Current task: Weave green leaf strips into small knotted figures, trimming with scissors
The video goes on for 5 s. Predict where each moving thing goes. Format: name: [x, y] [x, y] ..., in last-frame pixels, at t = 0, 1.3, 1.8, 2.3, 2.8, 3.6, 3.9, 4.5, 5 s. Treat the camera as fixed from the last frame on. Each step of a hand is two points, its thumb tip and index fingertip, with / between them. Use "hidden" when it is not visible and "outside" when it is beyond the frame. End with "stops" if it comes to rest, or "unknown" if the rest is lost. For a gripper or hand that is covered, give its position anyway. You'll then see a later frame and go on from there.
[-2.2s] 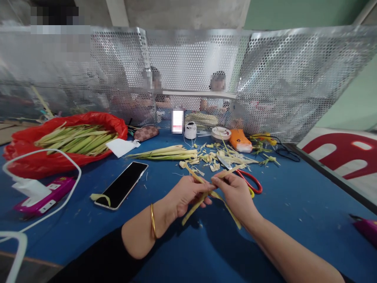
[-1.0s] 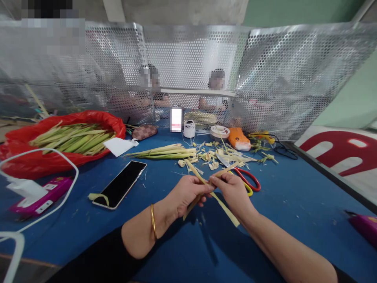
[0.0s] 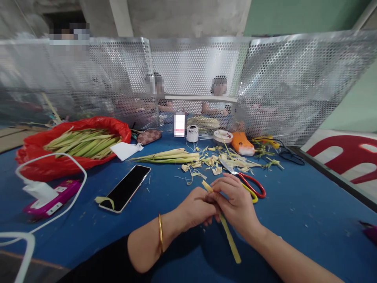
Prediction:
woven green leaf strips: [217, 203] [217, 195] [204, 175] [207, 179] [206, 177] [206, 180] [208, 177] [216, 174] [214, 177]
left hand: [217, 212]/[220, 218] [223, 193]/[219, 200] [211, 175]/[210, 172] [215, 181]/[212, 177] [210, 178]/[209, 175] [208, 178]/[207, 181] [206, 175]/[211, 176] [193, 158]/[200, 168] [213, 174]/[216, 180]
right hand: [213, 191]/[214, 197] [216, 178]/[220, 188] [205, 192]/[203, 190] [206, 189]/[200, 192] [215, 185]/[218, 180] [214, 187]/[216, 197] [215, 179]/[214, 182] [226, 173]/[222, 179] [222, 175]/[218, 180]

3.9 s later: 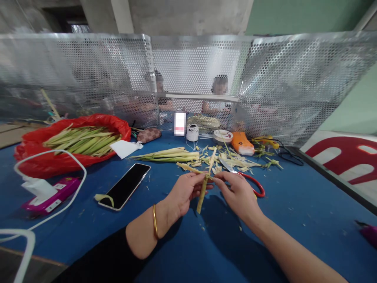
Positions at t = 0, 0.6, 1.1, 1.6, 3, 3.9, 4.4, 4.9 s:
woven green leaf strips: [208, 176] [216, 173] [214, 176] [209, 189] [199, 180] [211, 182] [213, 181] [207, 177]
left hand: [206, 174]/[210, 175] [194, 157]/[200, 167] [213, 173]/[216, 179] [217, 180]/[214, 198] [205, 172]/[207, 176] [212, 181]/[212, 183] [216, 182]/[215, 180] [207, 177]/[207, 176]
right hand: [215, 178]/[214, 181] [226, 172]/[222, 178] [222, 174]/[218, 179] [220, 178]/[217, 185] [208, 195]/[203, 192] [215, 178]/[219, 188] [215, 175]/[222, 187] [214, 188]/[205, 185]

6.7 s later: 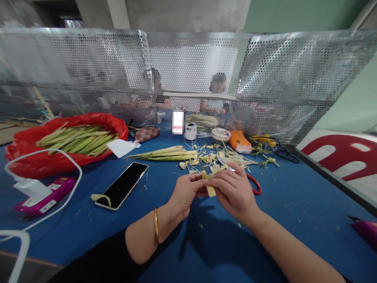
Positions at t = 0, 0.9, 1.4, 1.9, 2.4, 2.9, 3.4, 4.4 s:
woven green leaf strips: [207, 182] [209, 176] [210, 175] [210, 178] [211, 177] [210, 180] [211, 183] [217, 196]
left hand: [214, 180]/[212, 179] [213, 178]/[212, 179] [212, 177]/[204, 178] [213, 179]/[208, 178] [213, 178]/[208, 180] [210, 184]/[210, 184] [209, 186]/[214, 189] [227, 201]/[221, 209]
right hand: [215, 184]/[207, 185] [217, 178]/[215, 174] [223, 173]/[218, 174] [215, 173]/[218, 180] [217, 178]/[218, 173] [215, 177]/[215, 175] [211, 180]/[211, 183] [215, 175]/[217, 182]

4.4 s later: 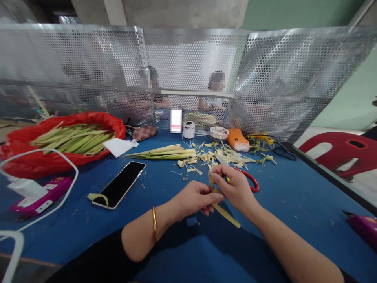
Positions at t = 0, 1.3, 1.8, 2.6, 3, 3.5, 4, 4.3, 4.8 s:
woven green leaf strips: [214, 193] [197, 169] [195, 168] [196, 170] [199, 175] [198, 174] [206, 185] [209, 187] [209, 196]
left hand: [224, 199]/[218, 207] [200, 165]/[201, 170] [200, 165]/[199, 167] [204, 170]/[202, 169] [212, 177]/[209, 175] [204, 178]/[204, 177] [213, 183]/[211, 189] [214, 191]/[208, 195] [213, 196]/[207, 208]
right hand: [212, 173]/[215, 180] [200, 183]/[199, 180] [202, 187]/[206, 197] [203, 179]/[203, 189] [206, 175]/[208, 175] [210, 176]/[211, 177] [207, 175]/[209, 183] [208, 175]/[210, 183] [202, 186]/[202, 193]

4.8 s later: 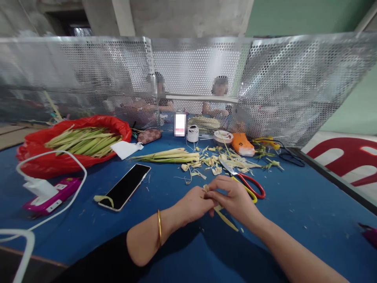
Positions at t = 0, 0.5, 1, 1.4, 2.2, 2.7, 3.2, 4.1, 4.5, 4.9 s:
woven green leaf strips: [213, 201] [214, 206] [213, 195] [215, 195] [216, 202] [217, 203] [207, 173] [207, 176] [206, 178] [205, 182]
left hand: [218, 202]/[211, 214] [216, 213]/[214, 223] [218, 184]/[222, 198] [222, 196]/[215, 203] [220, 205]/[215, 214] [224, 205]/[220, 216] [212, 179]/[214, 174] [212, 180]/[210, 175] [214, 183]/[212, 182] [214, 186]/[209, 186]
right hand: [207, 191]/[207, 198] [211, 188]/[211, 197] [226, 169]/[226, 164] [213, 180]/[220, 190] [211, 189]/[216, 195] [212, 185]/[213, 191] [205, 188]/[203, 185] [206, 188]/[209, 196] [213, 180]/[215, 179] [211, 190]/[216, 200]

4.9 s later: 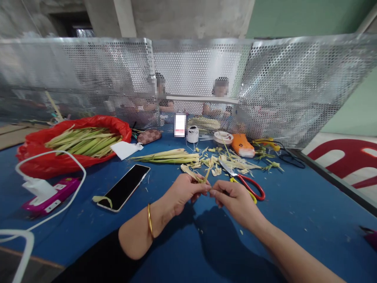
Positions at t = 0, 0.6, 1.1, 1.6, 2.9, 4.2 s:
woven green leaf strips: [204, 183] [203, 181] [212, 187] [212, 191] [215, 197] [207, 174]
left hand: [214, 187]/[208, 188] [208, 187]/[206, 186] [218, 188]/[216, 193] [218, 188]/[215, 194] [214, 186]/[221, 199] [211, 179]/[213, 176]
right hand: [210, 191]/[215, 201] [210, 191]/[215, 202] [213, 181]/[215, 190] [211, 181]/[216, 189] [225, 170]/[222, 167] [207, 187]/[204, 188]

